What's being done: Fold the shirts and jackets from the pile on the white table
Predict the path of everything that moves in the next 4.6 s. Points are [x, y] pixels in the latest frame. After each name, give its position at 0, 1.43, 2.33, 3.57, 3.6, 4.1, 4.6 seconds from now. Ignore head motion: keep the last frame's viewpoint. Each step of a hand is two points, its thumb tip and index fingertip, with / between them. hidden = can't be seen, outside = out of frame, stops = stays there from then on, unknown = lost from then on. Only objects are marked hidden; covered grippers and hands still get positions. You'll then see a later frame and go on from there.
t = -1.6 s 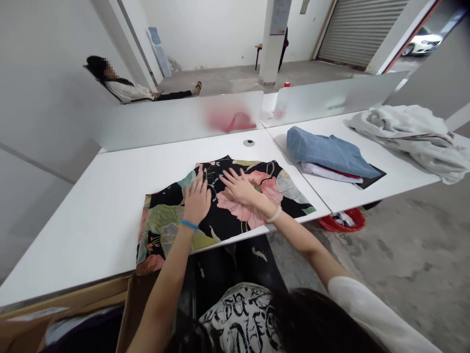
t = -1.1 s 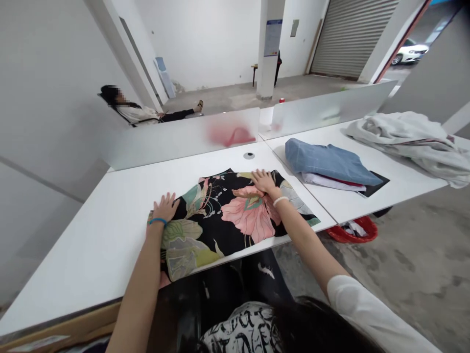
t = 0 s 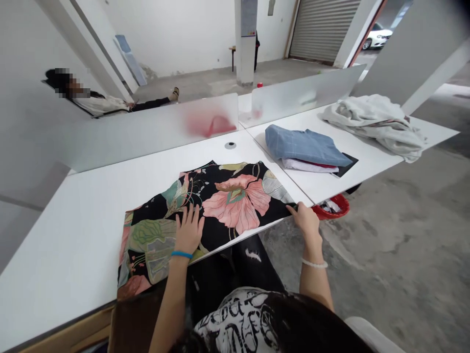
black floral garment: [209, 214] [159, 238] [167, 233] [160, 243] [158, 243] [151, 260] [137, 262]
left hand: [201, 221]/[196, 207] [56, 299]/[54, 283] [134, 232]/[132, 232] [138, 222]/[127, 218] [139, 223]/[127, 220] [140, 241]/[133, 240] [111, 233]/[112, 227]
right hand: [287, 205]/[296, 210] [183, 183]/[184, 170] [216, 239]/[213, 228] [209, 238]/[209, 225] [208, 238]/[209, 227] [206, 241]/[209, 240] [203, 228]/[202, 223]

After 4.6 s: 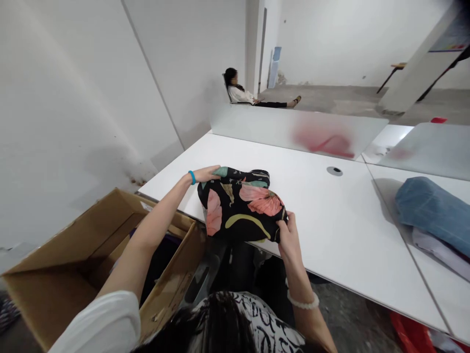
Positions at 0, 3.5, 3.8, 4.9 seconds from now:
red plaid shirt: [460, 257] outside outside hidden
right hand: [278, 221]/[279, 216] outside outside unknown

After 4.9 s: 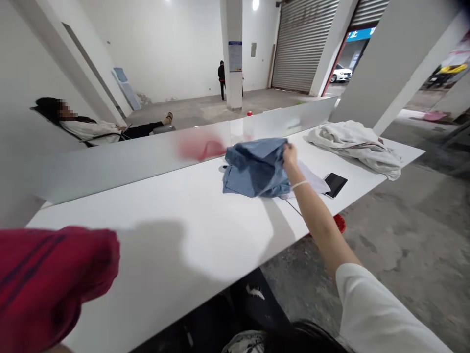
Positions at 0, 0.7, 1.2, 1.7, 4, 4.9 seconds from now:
red plaid shirt: hidden [183, 237] [166, 225] [190, 224] [197, 258] [189, 248]
blue denim shirt: hidden [264, 175] [264, 175] [268, 162] stops

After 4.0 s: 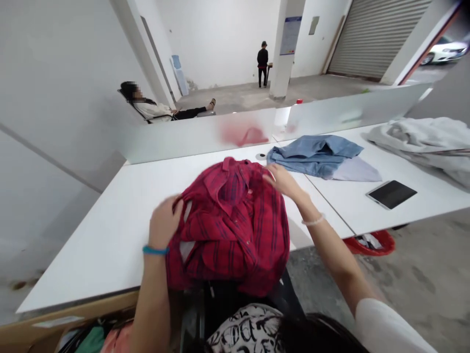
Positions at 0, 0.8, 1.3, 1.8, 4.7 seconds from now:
red plaid shirt: [231, 226] [223, 218] [227, 220] hidden [238, 241]
left hand: [184, 201]/[182, 196] [203, 233]/[201, 226] [203, 246]/[205, 239] unknown

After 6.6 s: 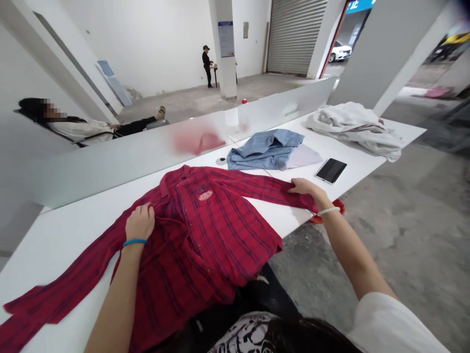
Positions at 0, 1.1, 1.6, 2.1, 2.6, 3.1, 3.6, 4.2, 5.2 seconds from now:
red plaid shirt: [198, 235] [199, 244] [194, 245] [198, 247] [196, 242] [196, 242] [190, 241] [190, 243] [193, 239]
left hand: [150, 209]/[147, 203] [167, 211]/[162, 207] [161, 213]/[163, 206] [187, 214]/[184, 205] [187, 212]/[189, 212] [203, 243]/[197, 247] [196, 256]/[198, 257] [197, 255]/[198, 259] [209, 250]/[211, 245]

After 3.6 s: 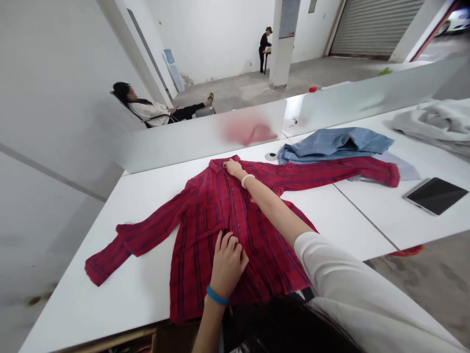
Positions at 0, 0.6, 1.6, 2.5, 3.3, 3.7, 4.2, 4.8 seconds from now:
red plaid shirt: [231, 230] [231, 233] [235, 230] [236, 228] [236, 228] [236, 228] [246, 233] [243, 231]
left hand: [243, 250]/[244, 252] [245, 250]/[245, 255] [255, 248]/[257, 243] [259, 260]/[255, 240] [268, 218]/[266, 204] [310, 260]/[309, 237] [148, 235]/[145, 230] [117, 239]/[108, 235]
right hand: [225, 166]/[223, 166] [216, 160]/[218, 162] [236, 185]/[233, 184] [235, 187]/[231, 182] [297, 174]/[295, 168] [270, 177]/[271, 169] [216, 186]/[215, 178] [214, 179]/[215, 170]

